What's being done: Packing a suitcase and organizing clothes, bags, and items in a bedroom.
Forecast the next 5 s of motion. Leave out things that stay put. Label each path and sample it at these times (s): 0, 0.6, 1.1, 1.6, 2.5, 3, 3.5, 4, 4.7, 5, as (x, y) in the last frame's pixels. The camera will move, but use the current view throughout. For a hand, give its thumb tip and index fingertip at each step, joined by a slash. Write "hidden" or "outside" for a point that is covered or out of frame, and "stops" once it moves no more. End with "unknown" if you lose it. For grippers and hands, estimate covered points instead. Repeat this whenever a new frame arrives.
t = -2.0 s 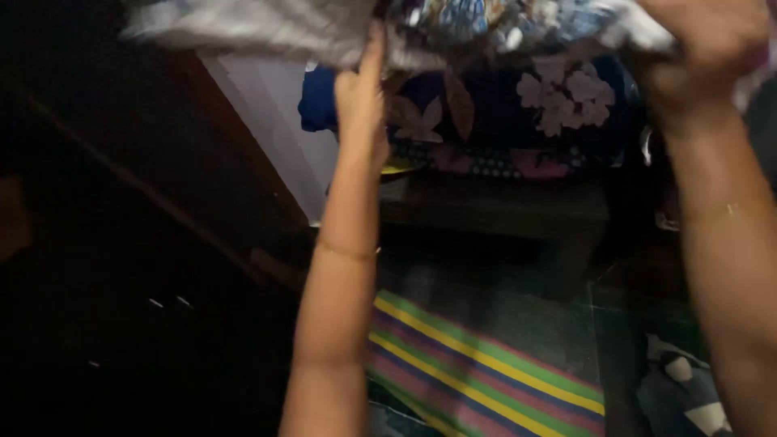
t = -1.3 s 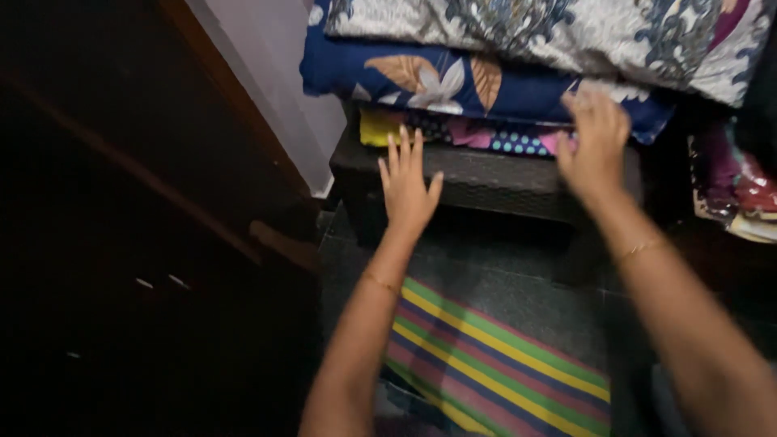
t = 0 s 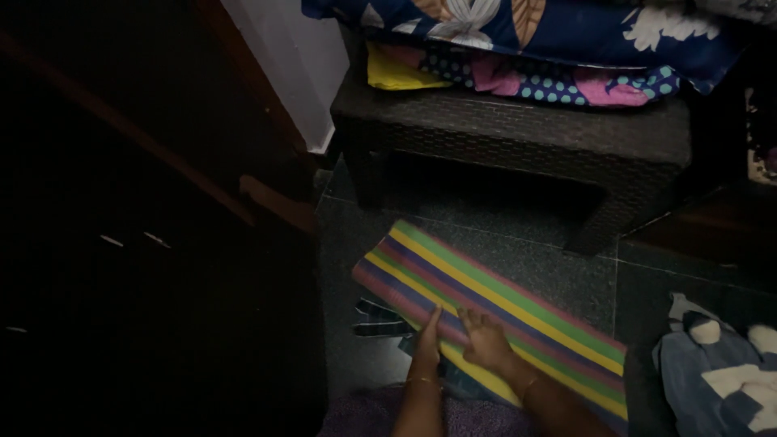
folded striped mat with teal checked cloth: (492, 324) (501, 298) (507, 323) (691, 108) outside outside stops
left hand: (438, 306)/(438, 305) (435, 302)/(443, 299) (432, 321)/(440, 312) (599, 68)/(580, 86) outside outside outside outside outside outside
right hand: (472, 355)/(464, 307) (474, 323)/(456, 298) (499, 368)/(478, 320) outside (703, 6)/outside outside outside outside outside outside

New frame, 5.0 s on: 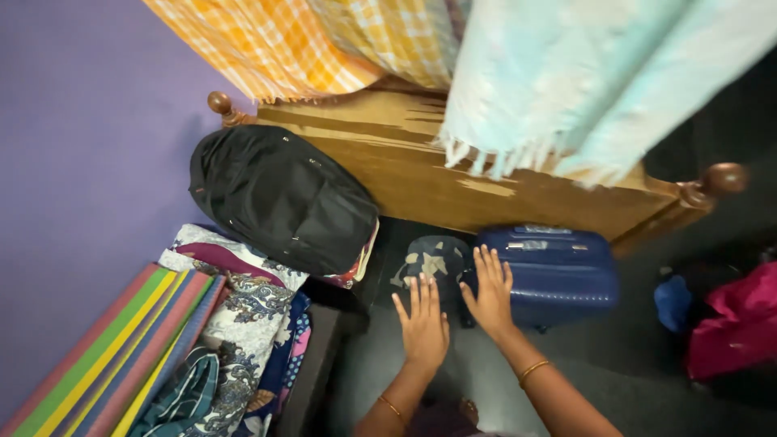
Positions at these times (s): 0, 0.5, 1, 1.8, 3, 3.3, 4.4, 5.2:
grey plush animal backpack: (431, 265) (431, 265) (439, 239) (418, 250) (145, 260) (168, 288) (251, 274) (251, 274)
navy blue hard-shell suitcase: (546, 274) (546, 274) (546, 274) (546, 274) hidden hidden (524, 306) (556, 270)
left hand: (444, 314)/(430, 280) (430, 294)/(416, 271) (422, 284)/(407, 265) (426, 288)/(398, 271) (171, 264)/(88, 262) (235, 291)/(184, 286) (475, 358)/(463, 313) (524, 311)/(510, 279)
right hand: (464, 284)/(480, 250) (439, 290)/(434, 265) (442, 251)/(459, 236) (434, 259)/(425, 250) (207, 240)/(220, 191) (250, 275)/(241, 231) (515, 321)/(535, 298) (548, 261)/(536, 240)

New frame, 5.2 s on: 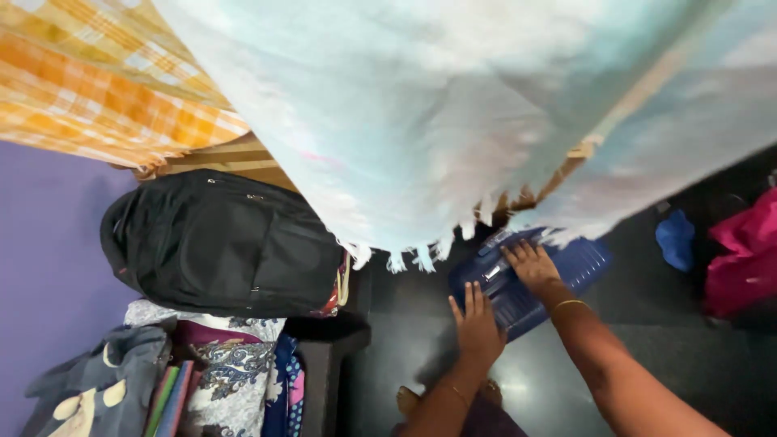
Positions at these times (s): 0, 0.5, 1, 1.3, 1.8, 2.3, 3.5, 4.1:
navy blue hard-shell suitcase: (529, 274) (544, 261) (480, 234) (463, 224) (454, 252) stops
left hand: (503, 326)/(483, 292) (498, 303)/(471, 272) (482, 292)/(454, 259) (467, 283)/(442, 251) (470, 280)/(444, 249) (524, 303)/(488, 255) outside outside
right hand: (519, 265)/(504, 245) (505, 240)/(497, 230) (459, 219)/(457, 210) (459, 219)/(455, 193) (479, 262)/(476, 223) (532, 282)/(550, 232) outside outside

